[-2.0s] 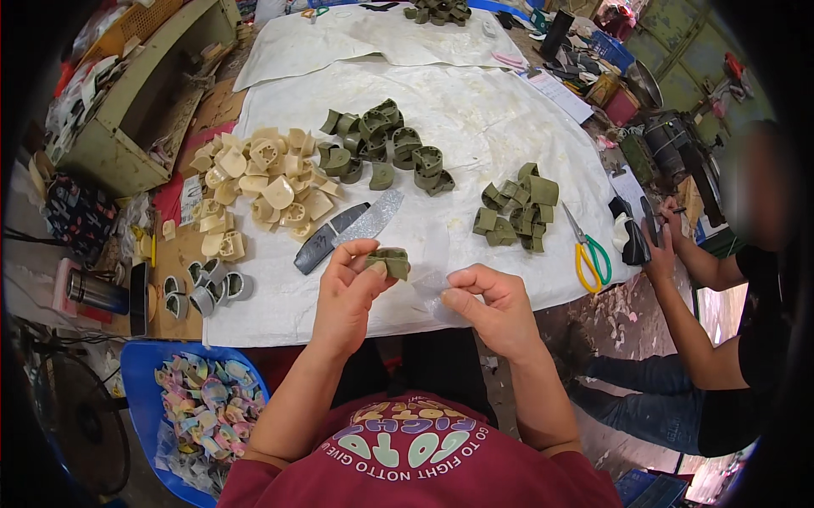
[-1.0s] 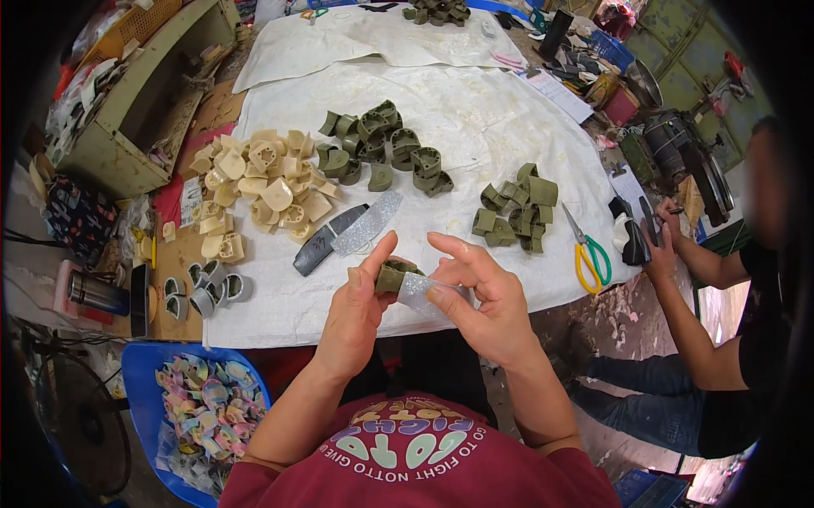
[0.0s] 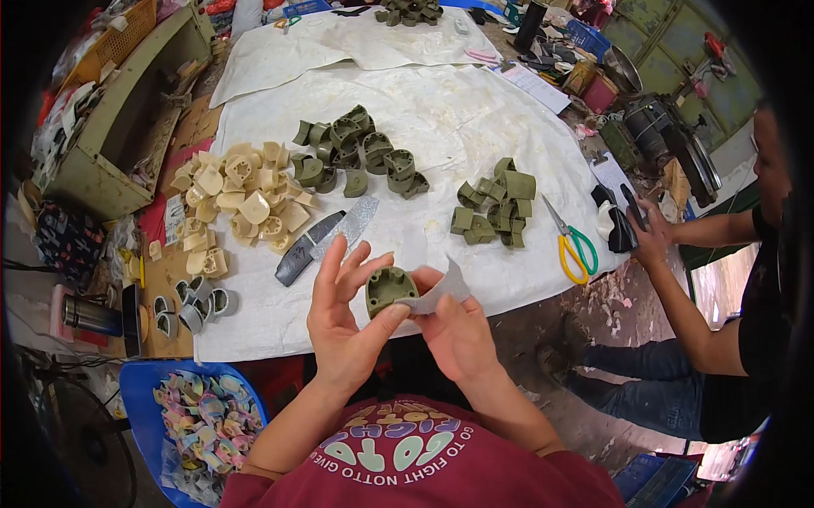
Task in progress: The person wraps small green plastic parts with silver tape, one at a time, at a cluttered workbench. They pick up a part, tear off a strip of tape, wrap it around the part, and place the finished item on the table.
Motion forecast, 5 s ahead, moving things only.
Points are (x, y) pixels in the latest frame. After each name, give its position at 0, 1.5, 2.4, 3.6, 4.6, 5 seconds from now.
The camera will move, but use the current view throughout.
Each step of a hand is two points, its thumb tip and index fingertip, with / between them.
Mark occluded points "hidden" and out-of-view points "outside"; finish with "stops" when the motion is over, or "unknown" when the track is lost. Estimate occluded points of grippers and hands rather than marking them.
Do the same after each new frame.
green plastic heel part: (389, 291) (406, 298) (408, 317) (397, 303) (399, 294) (387, 294)
silver glitter tape strip: (439, 292) (443, 278) (431, 317) (401, 300) (389, 293) (383, 307)
left hand: (404, 310)/(343, 236) (407, 334)/(398, 273) (417, 349)/(412, 297) (396, 325)/(395, 283) (365, 292)/(384, 265) (399, 309)/(377, 259)
right hand: (429, 305)/(415, 292) (433, 292)/(425, 280) (429, 303)/(429, 301) (405, 318)/(421, 305) (405, 284)/(399, 268) (395, 284)/(382, 259)

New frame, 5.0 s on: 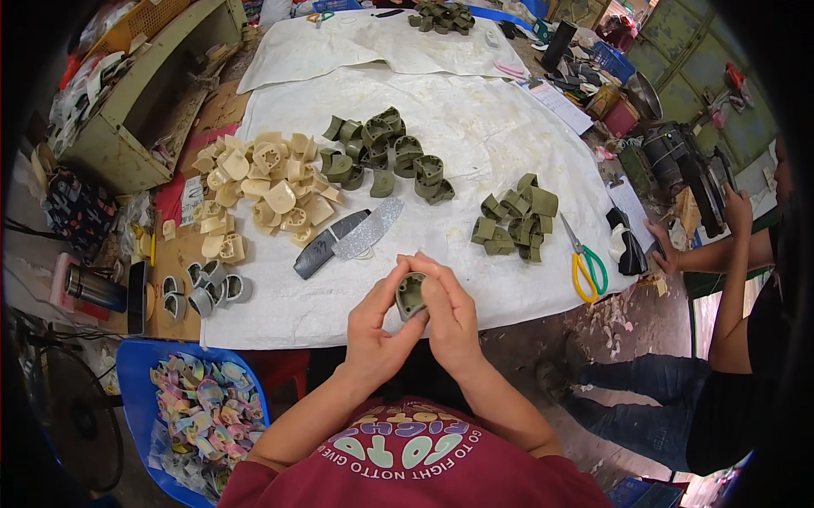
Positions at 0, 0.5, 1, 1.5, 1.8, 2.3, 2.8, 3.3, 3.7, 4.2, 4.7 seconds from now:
green plastic heel part: (411, 296) (428, 297) (409, 301) (409, 301) (408, 298) (417, 311) (400, 298) (403, 290) (403, 305) (406, 317) (384, 292)
silver glitter tape strip: (406, 309) (423, 304) (409, 301) (408, 301) (403, 298) (415, 328) (400, 301) (411, 305) (405, 321) (404, 325) (392, 281)
left hand: (420, 312)/(404, 260) (428, 329)/(429, 264) (418, 325)/(402, 257) (417, 324)/(392, 251) (413, 319)/(384, 249) (393, 320)/(379, 245) (388, 289)/(385, 258) (396, 315)/(389, 256) (381, 311)/(393, 250) (388, 308)/(383, 254) (376, 297)/(358, 244)
right hand: (421, 286)/(409, 261) (450, 258)/(408, 265) (420, 275)/(399, 265) (424, 279)/(401, 265) (422, 281)/(398, 270) (427, 291)/(398, 289) (410, 299)/(409, 266) (416, 305)/(421, 259) (392, 335)/(395, 278) (385, 331)/(379, 287) (400, 302)/(386, 270)

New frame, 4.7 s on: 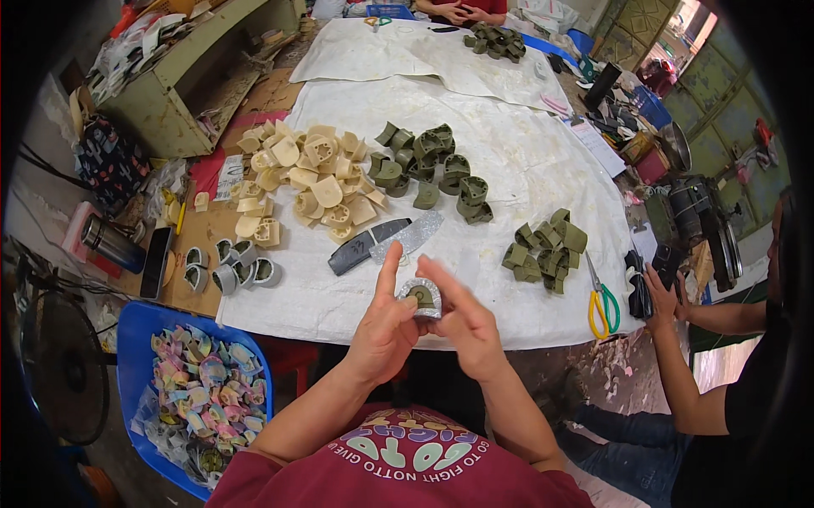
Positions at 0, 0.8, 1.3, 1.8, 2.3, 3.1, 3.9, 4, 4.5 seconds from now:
green plastic heel part: (420, 298) hidden hidden (309, 277) stops
silver glitter tape strip: (427, 290) hidden hidden hidden hidden (311, 286) stops
silver glitter tape strip: hidden hidden hidden hidden hidden hidden (505, 310) (532, 325) (515, 317)
left hand: (414, 302)/(400, 249) (318, 291)/(310, 263) (268, 319)/(235, 300) (236, 306)/(204, 290) (234, 309)/(203, 294) (302, 315)/(286, 290) (504, 327)/(504, 325) (514, 317)/(518, 306) (496, 254)/(503, 241)
right hand: (436, 310)/(425, 278) (370, 311)/(360, 301) (275, 294)/(268, 262) (252, 292)/(241, 257) (233, 291)/(223, 263) (456, 324)/(448, 308) (518, 326)/(516, 309) (539, 326)/(538, 314) (515, 299)/(518, 294)

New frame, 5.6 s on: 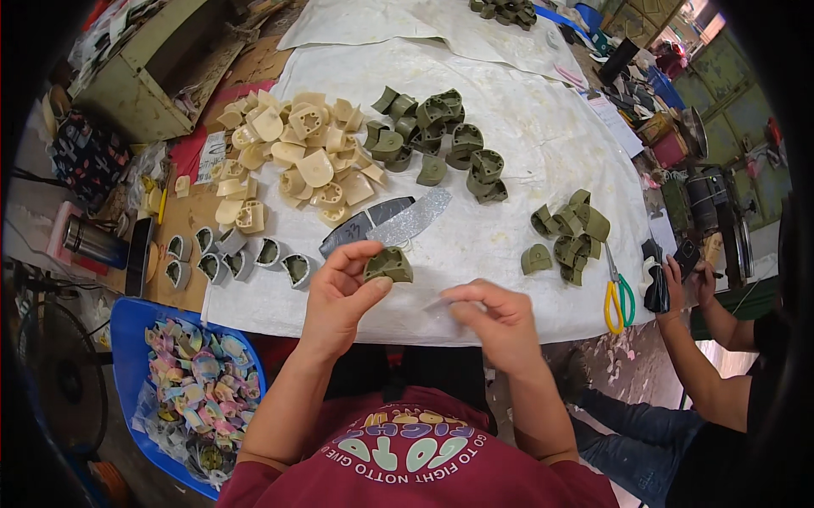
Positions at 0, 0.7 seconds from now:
left hand: (390, 283)/(385, 245) (372, 276)/(391, 241)
right hand: (451, 316)/(440, 301) (432, 294)/(433, 236)

